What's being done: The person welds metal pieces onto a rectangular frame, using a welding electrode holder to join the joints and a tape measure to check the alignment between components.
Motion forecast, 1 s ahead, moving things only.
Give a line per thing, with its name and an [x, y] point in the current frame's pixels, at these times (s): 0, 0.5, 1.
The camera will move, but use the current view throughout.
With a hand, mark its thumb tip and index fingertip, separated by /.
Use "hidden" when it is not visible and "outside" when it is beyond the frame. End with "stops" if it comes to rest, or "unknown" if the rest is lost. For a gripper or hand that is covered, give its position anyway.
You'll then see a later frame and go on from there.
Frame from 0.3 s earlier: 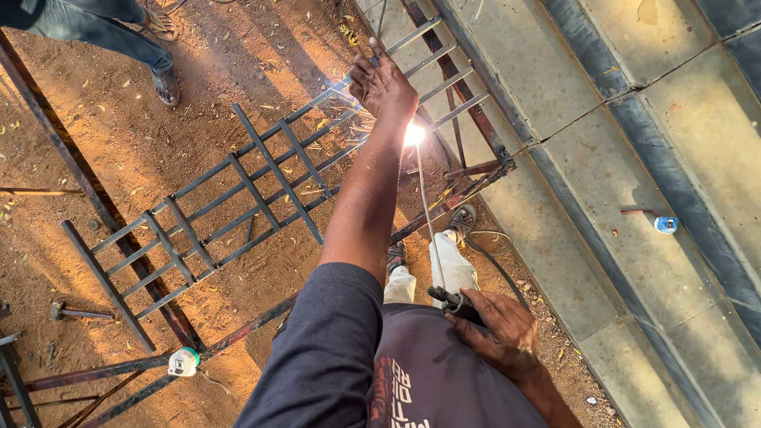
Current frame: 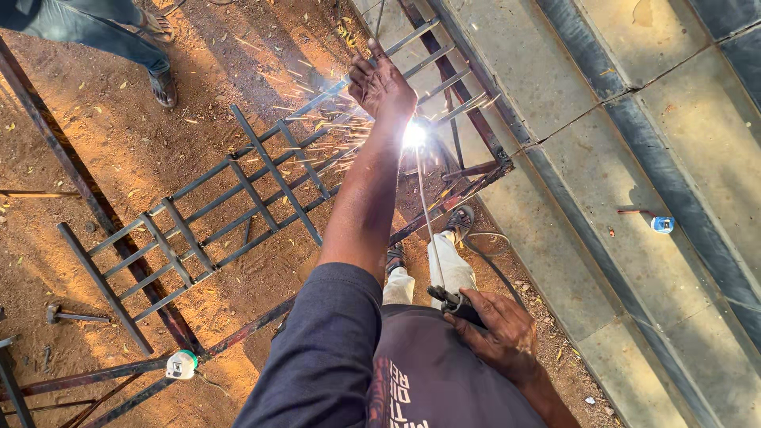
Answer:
left hand: [397, 87]/[361, 32] [394, 79]/[363, 32] [386, 54]/[365, 20]

